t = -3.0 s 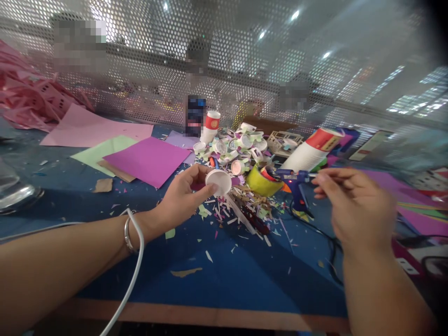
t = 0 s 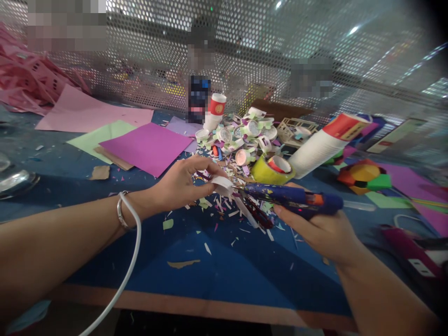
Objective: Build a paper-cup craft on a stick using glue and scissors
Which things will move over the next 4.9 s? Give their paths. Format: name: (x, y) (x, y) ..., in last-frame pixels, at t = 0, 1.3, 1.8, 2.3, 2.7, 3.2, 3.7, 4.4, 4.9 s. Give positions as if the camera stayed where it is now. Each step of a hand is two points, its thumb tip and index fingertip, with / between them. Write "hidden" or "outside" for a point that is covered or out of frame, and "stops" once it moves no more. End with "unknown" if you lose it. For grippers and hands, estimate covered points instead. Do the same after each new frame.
white paper cup base with purple tabs: (223, 185) (223, 186) (224, 187) (222, 188) (222, 192) (222, 194) (222, 189) (226, 181) (224, 179)
blue hot glue gun: (298, 199) (299, 200) (301, 202) (313, 204) (304, 204) (297, 205) (307, 202) (328, 170) (312, 164)
left hand: (214, 185)/(225, 179) (218, 188)/(210, 176) (218, 188)/(210, 179) (215, 190)/(214, 177) (213, 196)/(221, 178) (211, 197)/(222, 184) (210, 190)/(219, 185) (225, 184)/(218, 172) (220, 181)/(217, 172)
right hand: (276, 205)/(273, 201) (279, 207)/(274, 198) (281, 207)/(274, 198) (284, 207)/(287, 211) (276, 209)/(285, 217) (274, 209)/(278, 216) (278, 206)/(282, 210) (306, 175)/(314, 186) (300, 166)/(302, 168)

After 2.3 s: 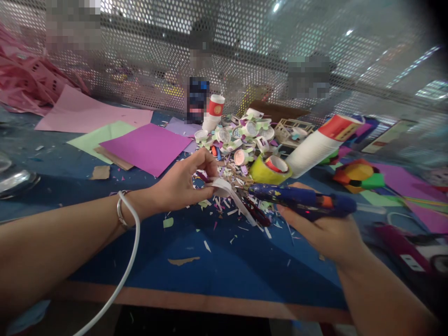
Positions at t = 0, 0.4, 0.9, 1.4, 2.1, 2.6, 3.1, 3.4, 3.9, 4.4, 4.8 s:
white paper cup base with purple tabs: (221, 187) (221, 191) (220, 193) (221, 188) (225, 180) (223, 178) (213, 156) stops
blue hot glue gun: (308, 201) (299, 201) (293, 202) (302, 199) (322, 169) (307, 164) (299, 169) stops
left hand: (214, 189)/(213, 176) (212, 195)/(220, 177) (211, 195)/(221, 183) (209, 189)/(218, 184) (224, 182)/(217, 171) (219, 180)/(216, 171) (209, 163)/(204, 158) (206, 160)/(201, 154) (206, 161)/(202, 155) (204, 162)/(200, 155) (207, 164)/(203, 156)
right hand: (280, 204)/(283, 208) (273, 206)/(281, 214) (271, 207)/(275, 214) (275, 204)/(279, 207) (302, 175)/(310, 185) (297, 166)/(298, 167) unknown

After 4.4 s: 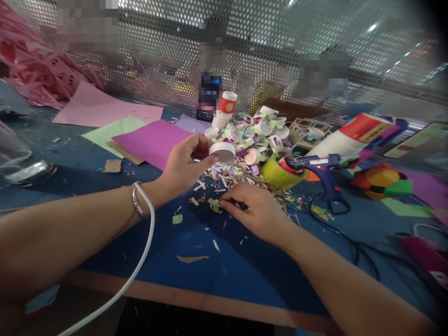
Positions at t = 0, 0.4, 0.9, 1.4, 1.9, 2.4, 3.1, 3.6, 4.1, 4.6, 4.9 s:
white paper cup base with purple tabs: (223, 151) (224, 153) (224, 153) (223, 153) (223, 154) (223, 154) (224, 154) (224, 154) (224, 155) (229, 166) (233, 174)
small light green paper piece: hidden hidden (212, 203) (212, 203) (212, 203) (212, 203) (212, 203) (210, 202) (218, 201) (243, 181) (244, 184)
left hand: (216, 159)/(212, 152) (219, 162)/(215, 154) (217, 161)/(215, 153) (217, 160)/(214, 154) (218, 161)/(214, 156) (218, 161)/(215, 155) (217, 161)/(214, 155) (217, 161)/(215, 153) (217, 161)/(215, 153) (223, 166)/(227, 159) (226, 174)/(234, 167)
right hand: (222, 203)/(220, 207) (218, 209)/(217, 206) (222, 206)/(221, 209) (216, 215)/(216, 212) (215, 218)/(214, 214) (215, 218)/(213, 214) (224, 205)/(222, 207) (215, 201)/(210, 199) (223, 198)/(220, 198) (249, 183)/(246, 182) (251, 183)/(248, 184)

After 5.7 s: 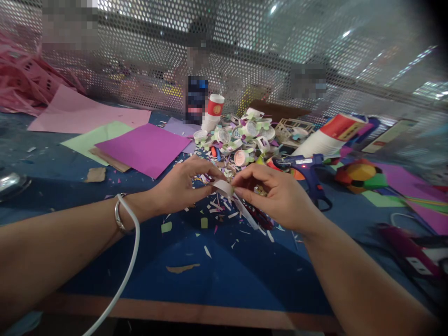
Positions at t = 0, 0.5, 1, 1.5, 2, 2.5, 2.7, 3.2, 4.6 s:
white paper cup base with purple tabs: (223, 189) (223, 191) (222, 193) (219, 182) (210, 167) (209, 168) (207, 163) (213, 171) (212, 175)
left hand: (213, 185)/(224, 181) (214, 188)/(225, 186) (216, 192)/(223, 187) (215, 182)/(217, 176) (206, 169)/(207, 162) (205, 168)/(207, 161) (202, 164)/(203, 159) (205, 173)/(210, 167) (213, 177)/(212, 172)
right hand: (236, 189)/(234, 189) (235, 193)/(233, 192) (235, 195)/(232, 193) (240, 186)/(238, 179) (207, 226)/(205, 221) (206, 225)/(205, 223) (207, 225)/(205, 225) (209, 226)/(210, 226) (209, 219)/(200, 216)

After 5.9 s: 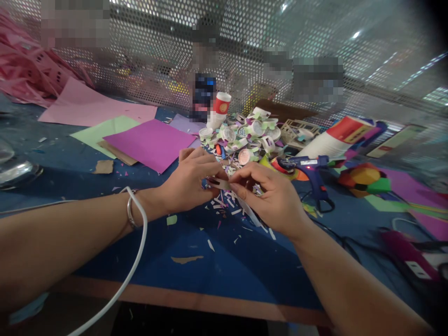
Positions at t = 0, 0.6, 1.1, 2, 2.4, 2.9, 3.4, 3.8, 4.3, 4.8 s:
white paper cup base with purple tabs: (221, 185) (222, 188) (223, 189) (227, 191) (229, 193) (227, 180) (222, 172) (229, 172) (231, 185) (232, 188)
small light green paper piece: (229, 184) (229, 187) (230, 188) (233, 189) (234, 191) (225, 165) hidden hidden hidden hidden
left hand: (214, 184)/(221, 185) (217, 189)/(223, 189) (221, 191)/(222, 191) (227, 195)/(226, 191) (230, 197)/(226, 190) (232, 178)/(221, 173) (225, 167)/(215, 173) (229, 172)/(222, 172) (235, 192)/(228, 181) (238, 182)/(224, 185)
right hand: (232, 184)/(232, 186) (233, 186)/(232, 189) (232, 188)/(233, 189) (237, 186)/(237, 186) (235, 188)/(236, 186) (247, 171)/(243, 175) (242, 176)/(243, 180) (246, 170)/(245, 175) (243, 173)/(241, 178) (237, 184)/(237, 180)

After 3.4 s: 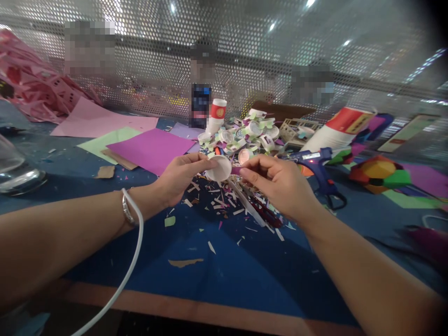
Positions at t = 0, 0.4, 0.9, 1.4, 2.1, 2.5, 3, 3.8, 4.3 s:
white paper cup base with purple tabs: (218, 169) (226, 168) (228, 181) (229, 183) (223, 211) (225, 210) (227, 203) (210, 222) (215, 219)
small light green paper piece: hidden hidden hidden hidden hidden (206, 213) (209, 207) (205, 220) (202, 230)
left hand: (221, 162)/(211, 170) (225, 167)/(219, 169) (232, 186)/(226, 178) (234, 176)/(221, 180) (231, 222)/(232, 218) (226, 220)/(228, 223) (222, 209)/(226, 216) (203, 228)/(204, 232) (224, 209)/(223, 209)
right hand: (239, 171)/(241, 176) (242, 164)/(243, 171) (239, 167)/(238, 174) (233, 177)/(234, 175) (223, 205)/(228, 203) (223, 200)/(227, 198) (234, 188)/(238, 190) (237, 189)/(239, 190) (253, 182)/(256, 185)

